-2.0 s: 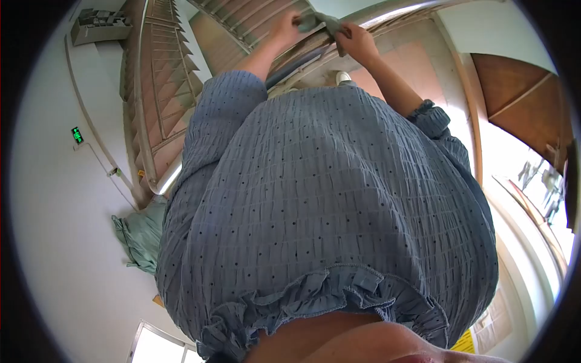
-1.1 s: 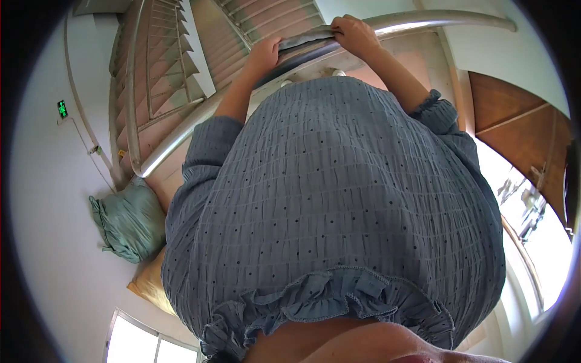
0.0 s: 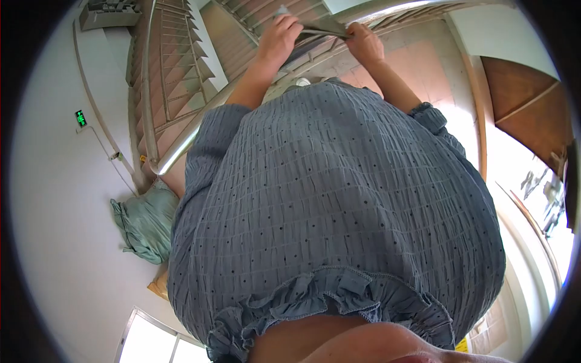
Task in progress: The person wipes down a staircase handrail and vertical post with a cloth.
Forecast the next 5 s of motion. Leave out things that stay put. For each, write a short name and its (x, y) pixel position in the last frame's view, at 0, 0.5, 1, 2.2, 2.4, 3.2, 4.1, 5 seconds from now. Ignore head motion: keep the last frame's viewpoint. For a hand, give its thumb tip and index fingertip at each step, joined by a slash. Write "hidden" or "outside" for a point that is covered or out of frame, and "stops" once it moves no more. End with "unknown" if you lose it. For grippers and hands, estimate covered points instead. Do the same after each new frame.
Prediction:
gray cleaning cloth: (320, 28) (283, 48) (271, 46) (255, 48) (284, 29) (251, 60) (283, 37) (287, 38)
left hand: (293, 32)/(300, 27) (261, 43)/(265, 41) (250, 51)/(253, 48) (236, 56)/(240, 49) (259, 37)/(264, 33) (223, 72)/(229, 65) (253, 40)/(259, 35) (267, 44)/(270, 40)
right hand: (349, 35)/(347, 31) (310, 54)/(310, 49) (300, 60)/(298, 56) (277, 39)/(273, 36) (309, 19)/(307, 16) (279, 52)/(275, 48) (313, 37)/(312, 33) (301, 55)/(303, 48)

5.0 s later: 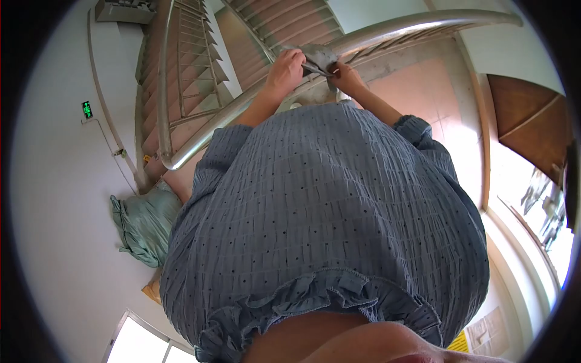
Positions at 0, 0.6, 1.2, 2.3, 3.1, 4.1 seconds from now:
gray cleaning cloth: (318, 60) (320, 63) (349, 34) (337, 53) (321, 65) (315, 61)
left hand: (299, 64)/(303, 61) (303, 63)/(304, 59) (325, 32)/(325, 26) (314, 48)/(320, 43) (304, 56)/(310, 53) (290, 59)/(298, 53)
right hand: (330, 77)/(332, 71) (328, 81)/(333, 78) (377, 38)/(372, 28) (344, 68)/(346, 65) (324, 83)/(327, 75) (335, 71)/(337, 62)

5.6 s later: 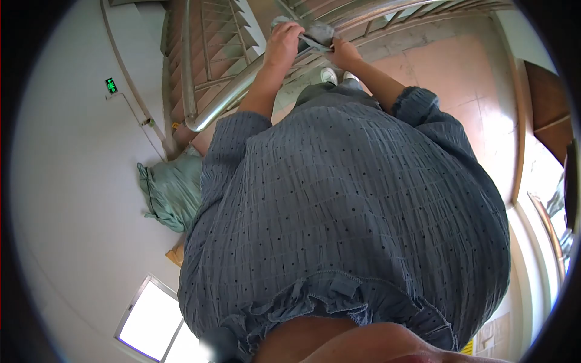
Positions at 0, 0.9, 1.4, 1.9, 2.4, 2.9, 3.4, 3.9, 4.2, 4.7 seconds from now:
gray cleaning cloth: (314, 35) (328, 39) (346, 32) (348, 32) (353, 25) (357, 27) (363, 30) (364, 34) (321, 57) (319, 60)
left hand: (297, 36)/(303, 29) (314, 31)/(319, 30) (332, 18)/(339, 20) (315, 23)/(324, 20) (320, 23)/(329, 19) (329, 23)/(339, 18) (338, 22)/(349, 21) (344, 27)/(353, 25) (303, 42)/(311, 41) (297, 45)/(306, 46)
right hand: (326, 52)/(329, 45) (338, 61)/(339, 54) (348, 57)/(350, 52) (364, 50)/(366, 44) (371, 38)/(373, 31) (375, 46)/(377, 39) (376, 47)/(378, 40) (369, 49)/(372, 44) (324, 78)/(324, 72) (326, 84)/(328, 81)

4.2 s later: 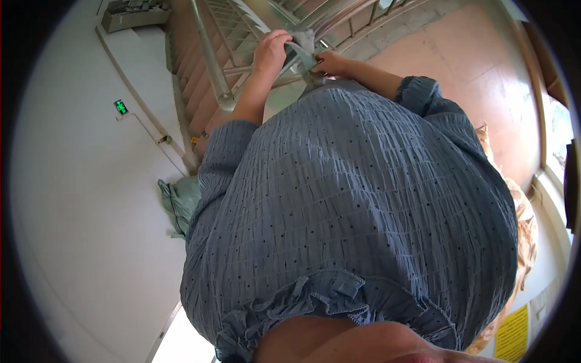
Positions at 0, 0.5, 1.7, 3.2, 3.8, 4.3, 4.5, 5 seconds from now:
gray cleaning cloth: (304, 51) (303, 55) (306, 50) (333, 35) (317, 47) (314, 53) (314, 52) (314, 48)
left hand: (282, 41)/(290, 38) (277, 45)/(286, 44) (280, 41)/(289, 39) (306, 29)/(314, 29) (291, 33)/(300, 32) (293, 41)/(298, 37) (287, 39)/(292, 35) (285, 52)/(292, 48)
right hand: (313, 70)/(311, 64) (315, 77)/(317, 72) (329, 63)/(327, 56) (339, 48)/(339, 45) (317, 64)/(320, 61) (314, 69)/(320, 67) (320, 67)/(323, 62) (342, 57)/(334, 54)

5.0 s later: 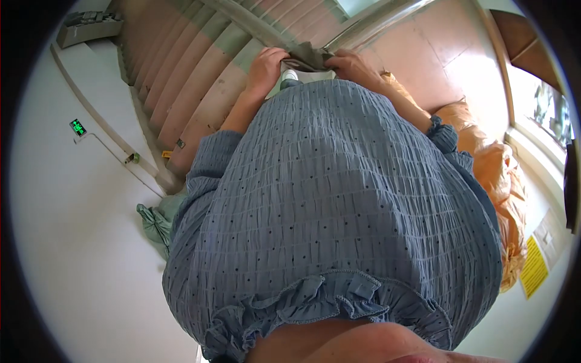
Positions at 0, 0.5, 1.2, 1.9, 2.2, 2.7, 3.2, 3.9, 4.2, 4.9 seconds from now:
gray cleaning cloth: (309, 57) (311, 45) (297, 41) (305, 62) (298, 65) (316, 63) (317, 46) (323, 42) (318, 40) (303, 29)
left hand: (280, 59)/(287, 55) (283, 58)/(289, 53) (285, 58)/(281, 54) (307, 80)/(309, 77) (293, 82)/(286, 78) (306, 87)/(314, 77) (288, 53)/(296, 50) (298, 47)/(305, 42) (298, 27)/(304, 26) (293, 11)/(297, 10)
right hand: (336, 67)/(328, 64) (340, 53)/(333, 49) (319, 36)/(314, 32) (324, 47)/(318, 43) (324, 55)/(316, 51) (350, 60)/(344, 58) (345, 46)/(342, 44) (351, 41)/(349, 40) (343, 42)/(340, 38) (320, 41)/(317, 35)

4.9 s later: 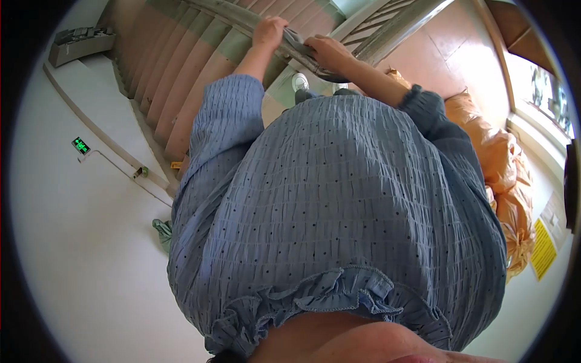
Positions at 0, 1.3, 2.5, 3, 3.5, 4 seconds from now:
gray cleaning cloth: (294, 42) (313, 57) (305, 53) (304, 53) (307, 42) (299, 42)
left hand: (283, 25)/(287, 23) (296, 72)/(294, 60) (283, 48)/(292, 44) (287, 42)/(296, 38) (286, 30)/(293, 29) (273, 41)/(278, 39)
right hand: (312, 52)/(309, 46) (334, 51)/(327, 49) (326, 66)/(319, 62) (318, 69)/(315, 64) (327, 57)/(326, 52) (318, 52)/(317, 47)

